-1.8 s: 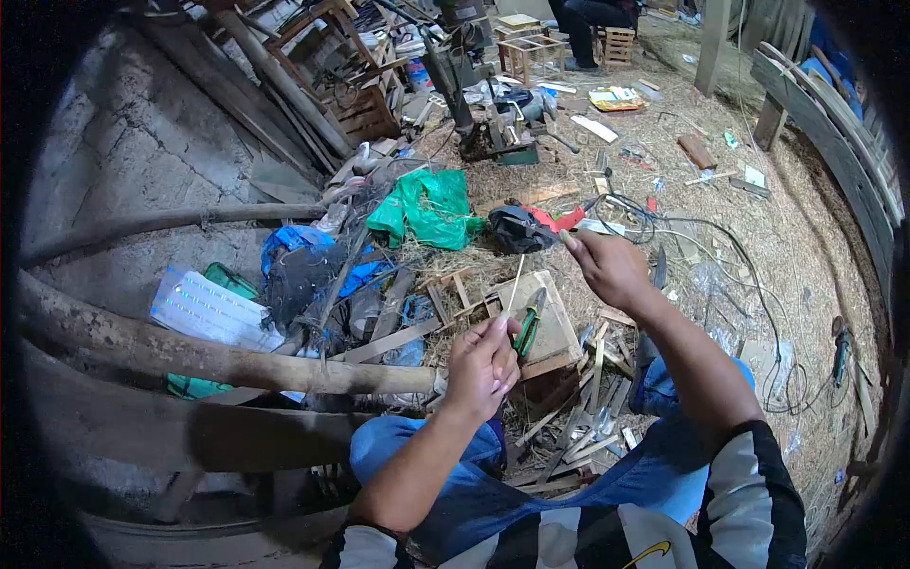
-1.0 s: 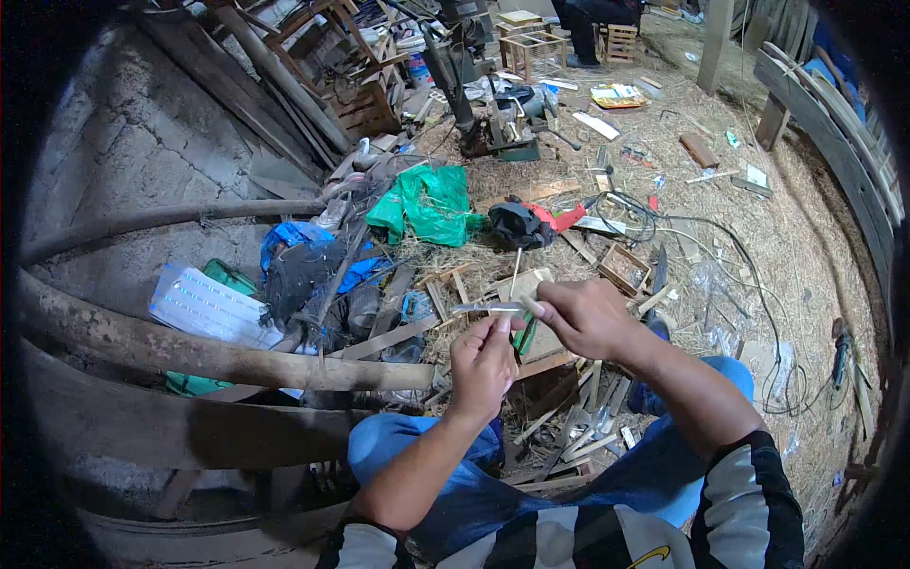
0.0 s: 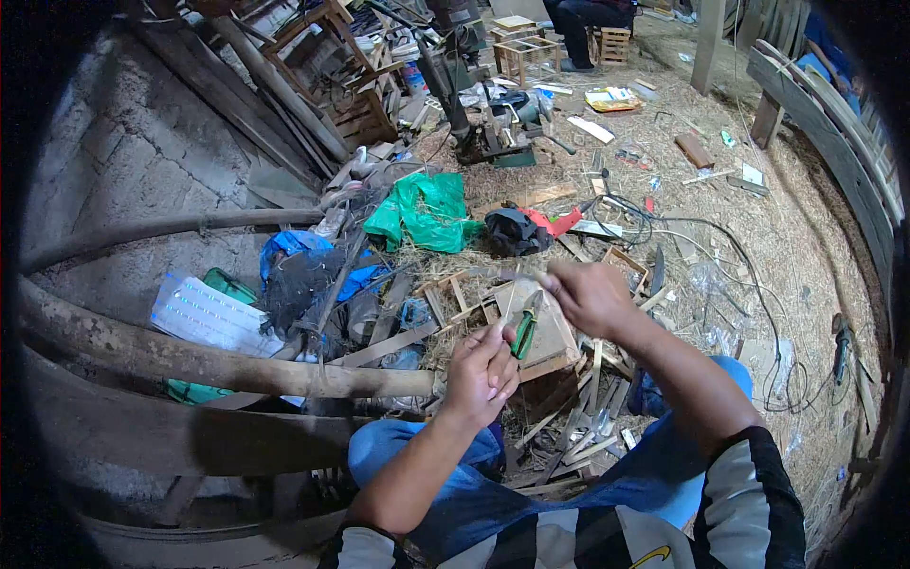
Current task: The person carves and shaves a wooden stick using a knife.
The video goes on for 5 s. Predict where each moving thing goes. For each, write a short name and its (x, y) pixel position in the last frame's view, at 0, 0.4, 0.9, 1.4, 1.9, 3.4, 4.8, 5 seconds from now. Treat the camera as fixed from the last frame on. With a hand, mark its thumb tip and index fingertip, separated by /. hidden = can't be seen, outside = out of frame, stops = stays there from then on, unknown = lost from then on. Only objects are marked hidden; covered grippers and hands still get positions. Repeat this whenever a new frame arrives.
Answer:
thin wooden stick: (510, 296) (513, 289) (541, 306) (531, 315) (494, 295) stops
carving knife: (535, 277) (523, 281) (552, 241) (536, 256) (492, 320) (495, 322) (502, 310) (502, 314)
left hand: (493, 325)/(514, 336) (502, 325)/(525, 333) (531, 338)/(544, 346) (527, 334)/(532, 318) (501, 330)/(497, 298) (499, 330)/(500, 297) (499, 323)/(520, 321) (496, 323)/(519, 332)
right hand: (541, 283)/(556, 283) (531, 297)/(550, 298) (535, 277)/(542, 288) (529, 286)/(535, 303) (523, 323)/(531, 312) (522, 323)/(534, 315) (532, 316)/(539, 306) (531, 318)/(539, 307)

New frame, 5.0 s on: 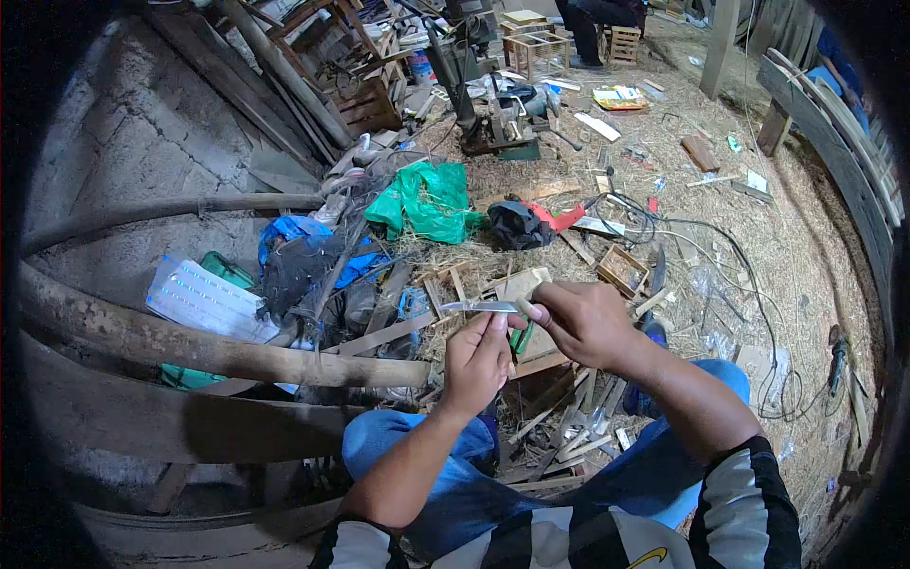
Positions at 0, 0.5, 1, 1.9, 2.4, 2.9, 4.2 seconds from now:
carving knife: (506, 307) (535, 254) (502, 314) (509, 300) (501, 314) (539, 259) (501, 309)
left hand: (500, 316)/(523, 326) (489, 314)/(515, 333) (497, 316)/(520, 332) (488, 319)/(507, 334) (494, 318)/(515, 335) (492, 318)/(512, 335) (495, 320)/(508, 288)
right hand: (536, 312)/(544, 302) (556, 264)/(570, 268) (535, 321)/(545, 310) (539, 305)/(550, 300) (530, 319)/(538, 311) (552, 266)/(568, 269) (534, 317)/(542, 306)

